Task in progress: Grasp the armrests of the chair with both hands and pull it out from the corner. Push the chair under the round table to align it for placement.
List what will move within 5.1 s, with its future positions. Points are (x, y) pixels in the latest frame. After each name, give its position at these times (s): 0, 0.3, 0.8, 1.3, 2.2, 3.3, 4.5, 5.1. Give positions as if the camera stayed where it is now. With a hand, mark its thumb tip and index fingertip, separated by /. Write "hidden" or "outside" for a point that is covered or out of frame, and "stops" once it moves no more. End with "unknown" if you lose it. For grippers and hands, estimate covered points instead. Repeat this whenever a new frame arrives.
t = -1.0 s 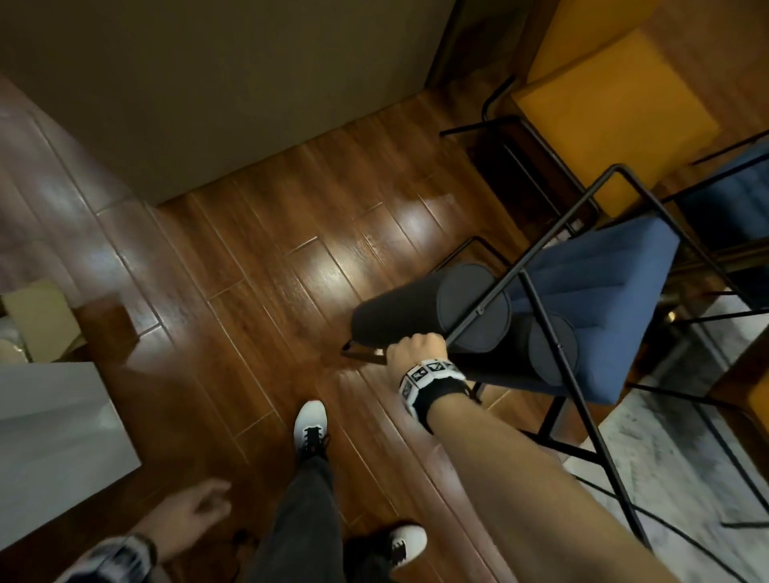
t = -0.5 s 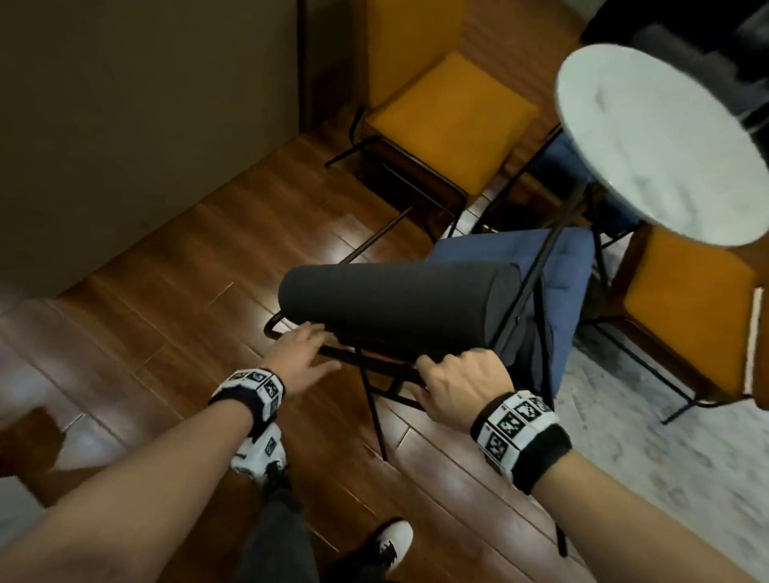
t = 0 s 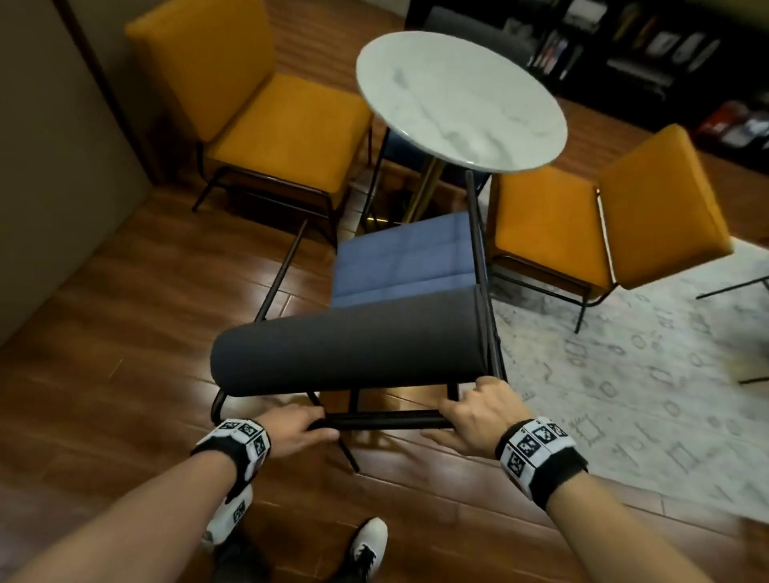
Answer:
blue armchair with gray bolster backrest: (379, 315) (427, 337) (438, 346) (437, 354) hidden hidden hidden hidden
left hand: (339, 431)/(321, 438) (398, 443)/(367, 439) (407, 438)/(382, 427) (416, 446)/(393, 432) unknown
right hand: (421, 420)/(462, 422) (483, 463)/(507, 459) (491, 481)/(494, 467) (496, 472)/(499, 465) unknown

